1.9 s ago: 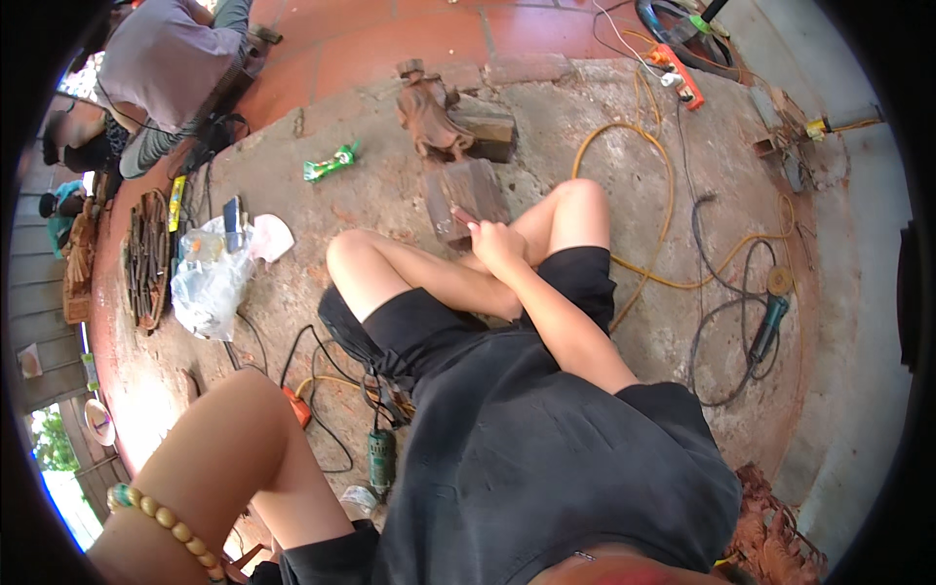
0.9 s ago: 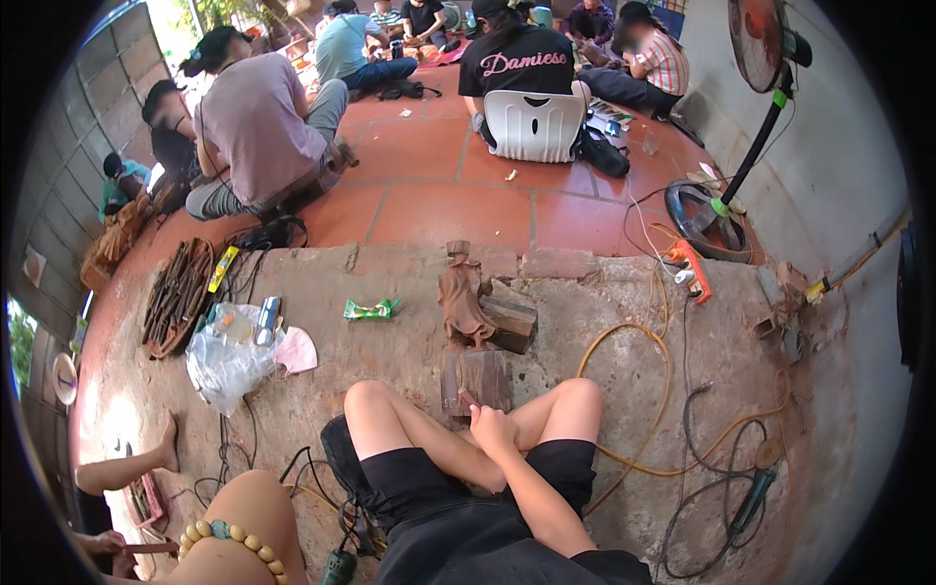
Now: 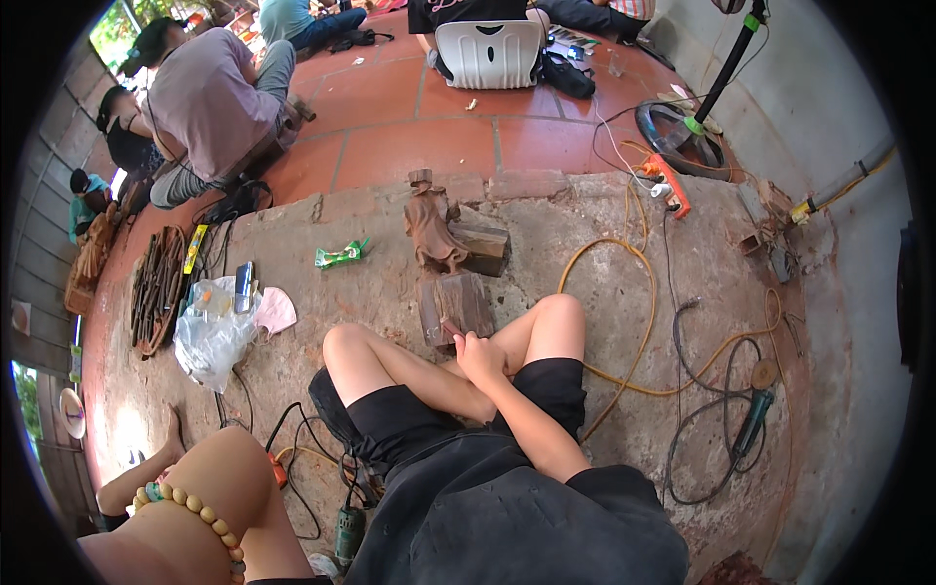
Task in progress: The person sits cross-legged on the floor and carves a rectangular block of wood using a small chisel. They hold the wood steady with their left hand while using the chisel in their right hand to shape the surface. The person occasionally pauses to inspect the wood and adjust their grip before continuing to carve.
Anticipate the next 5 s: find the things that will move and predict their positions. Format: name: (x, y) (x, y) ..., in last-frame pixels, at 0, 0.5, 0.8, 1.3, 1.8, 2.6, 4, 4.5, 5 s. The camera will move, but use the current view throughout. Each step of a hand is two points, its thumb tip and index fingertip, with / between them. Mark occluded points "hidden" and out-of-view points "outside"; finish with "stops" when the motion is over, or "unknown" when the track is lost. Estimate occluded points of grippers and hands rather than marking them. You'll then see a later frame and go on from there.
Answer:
reddish-brown wooden stick tool: (455, 331) (452, 331) (455, 333) (464, 318) (479, 302) (483, 289) (487, 317) (487, 316) (469, 321)
left hand: (158, 579)/(118, 553) (167, 579)/(126, 550) (180, 566)/(140, 536) (367, 349)/(351, 331) (460, 372)/(442, 335) (463, 365)/(446, 335) (362, 413)/(350, 390) (367, 408)/(350, 391) (399, 422)/(378, 403)
right hand: (457, 336)/(469, 347) (457, 339)/(469, 346) (458, 340)/(471, 346) (469, 325)/(482, 323) (494, 309)/(502, 301) (488, 301)/(501, 300) (491, 335)/(506, 331) (491, 336)/(504, 329) (487, 318)/(497, 310)

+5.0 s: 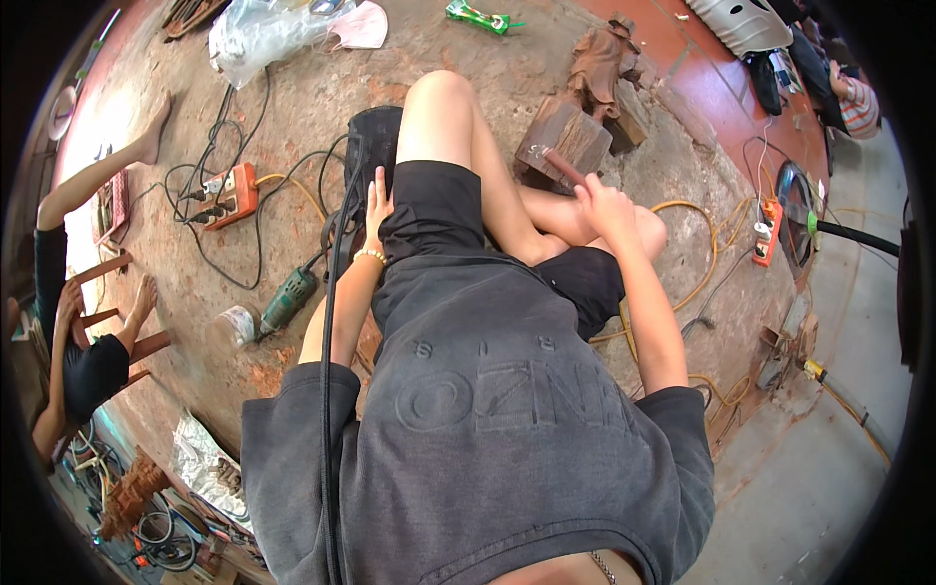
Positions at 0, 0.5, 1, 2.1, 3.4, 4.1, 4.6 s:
reddish-brown wooden stick tool: (565, 168) (552, 171) (565, 175) (573, 190) (563, 150) (589, 124) (596, 123)
left hand: (416, 209)/(408, 177) (411, 226)/(406, 196) (409, 236)/(405, 207) (407, 216)/(392, 191) (406, 216)/(394, 192) (392, 220)/(380, 197) (376, 222)/(375, 202)
right hand: (584, 180)/(596, 180) (577, 179)/(590, 176) (580, 196)/(595, 194) (576, 210)/(587, 208) (572, 177)/(582, 176) (584, 150)/(590, 155) (596, 147)/(605, 150)

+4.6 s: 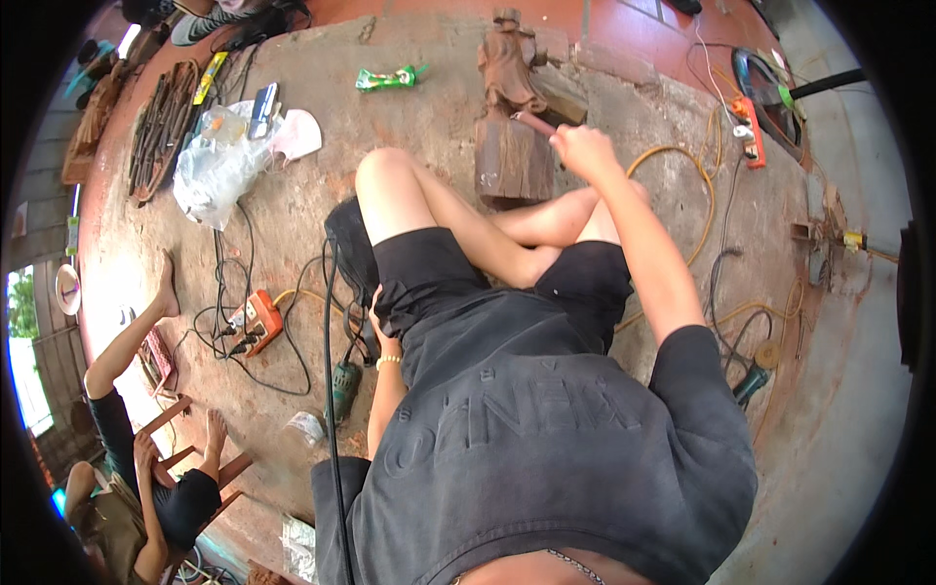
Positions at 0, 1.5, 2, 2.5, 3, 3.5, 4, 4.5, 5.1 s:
reddish-brown wooden stick tool: (537, 124) (520, 172) (527, 173) (543, 157) (524, 156) (511, 189) (509, 203) (528, 175) (531, 159)
left hand: (391, 296)/(384, 279) (487, 220)/(466, 177) (497, 222)/(471, 176) (496, 219)/(471, 176) (495, 217)/(472, 183) (494, 215)/(472, 188) stops
right hand: (547, 146)/(558, 145) (534, 187)/(548, 183) (541, 187)/(553, 187) (549, 183)/(560, 178) (531, 178)/(542, 177) (531, 197)/(543, 195) (531, 204)/(541, 207) (557, 167)/(568, 172) (541, 173)/(556, 178)

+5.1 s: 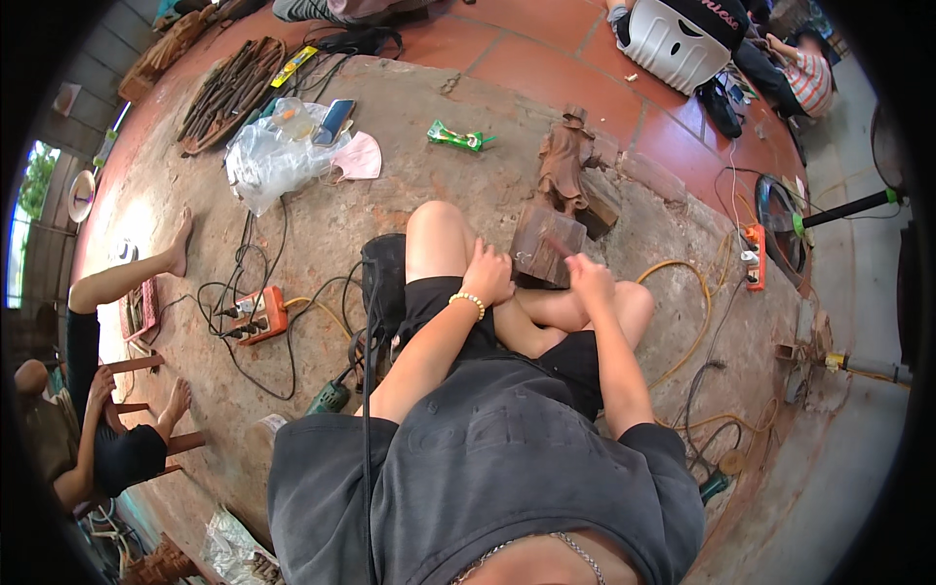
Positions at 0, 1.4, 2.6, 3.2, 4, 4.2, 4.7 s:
reddish-brown wooden stick tool: (559, 247) (575, 254) (545, 269) (560, 261) (561, 275) (546, 278) (554, 251)
right hand: (564, 262)/(575, 268) (571, 272)/(577, 274) (567, 280)/(577, 283) (565, 280)/(575, 285) (577, 286)/(585, 283) (574, 279)/(581, 277) (567, 265)/(576, 268)

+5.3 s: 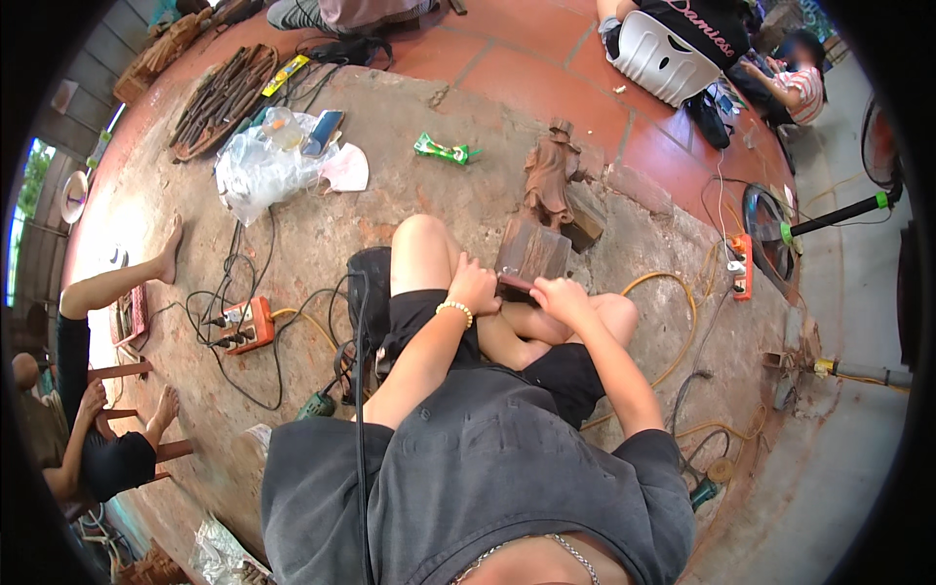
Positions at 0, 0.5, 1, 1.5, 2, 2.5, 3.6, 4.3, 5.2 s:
reddish-brown wooden stick tool: (516, 282) (541, 258) (541, 254) (540, 270) (540, 266) (520, 285) (531, 281) (530, 266) (522, 269)
left hand: (497, 302)/(483, 283) (499, 302)/(484, 280) (497, 299)/(482, 280) (496, 289)/(509, 250) (496, 288)/(511, 258) (504, 293)/(503, 261) (502, 294)/(511, 263) (511, 300)/(509, 259) (503, 295)/(500, 254)

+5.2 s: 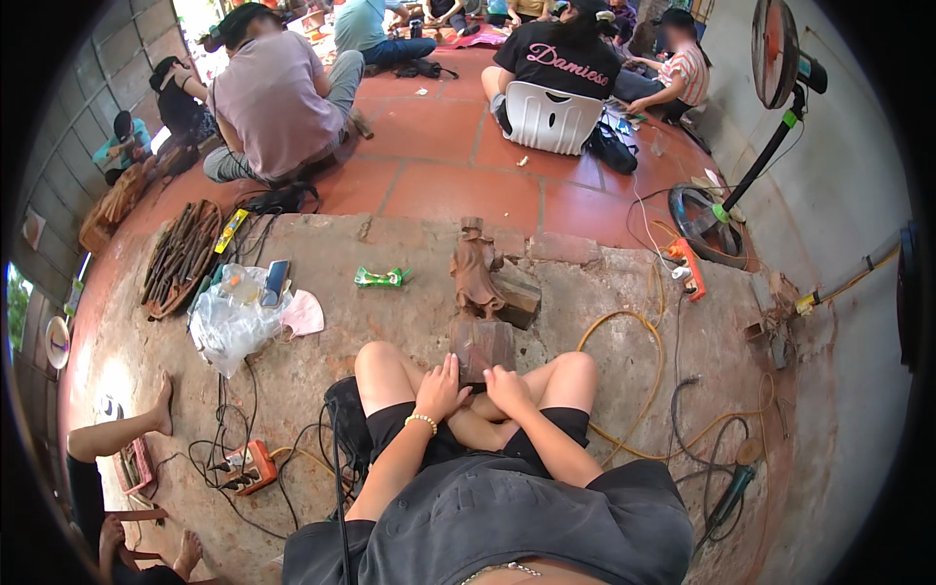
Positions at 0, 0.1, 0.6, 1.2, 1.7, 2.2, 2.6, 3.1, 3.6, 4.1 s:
reddish-brown wooden stick tool: (478, 361) (481, 359) (515, 350) (502, 356) (488, 362) (499, 370) (492, 375) (503, 353) (492, 349) (497, 376)
left hand: (468, 390)/(453, 355) (467, 390)/(453, 357) (471, 390)/(453, 361) (468, 397)/(450, 371) (266, 288)/(258, 286) (229, 273)/(222, 273) (233, 273)/(225, 272) (234, 244)/(225, 240) (362, 405)/(352, 385) (352, 415)/(327, 420)
right hand: (493, 367)/(500, 374) (494, 368)/(500, 377) (518, 366)/(526, 373) (501, 373)/(507, 380) (499, 378)/(508, 384) (502, 383)/(510, 388) (500, 389)/(508, 391) (500, 369)/(509, 370) (506, 383)/(511, 378) (504, 388)/(513, 390)

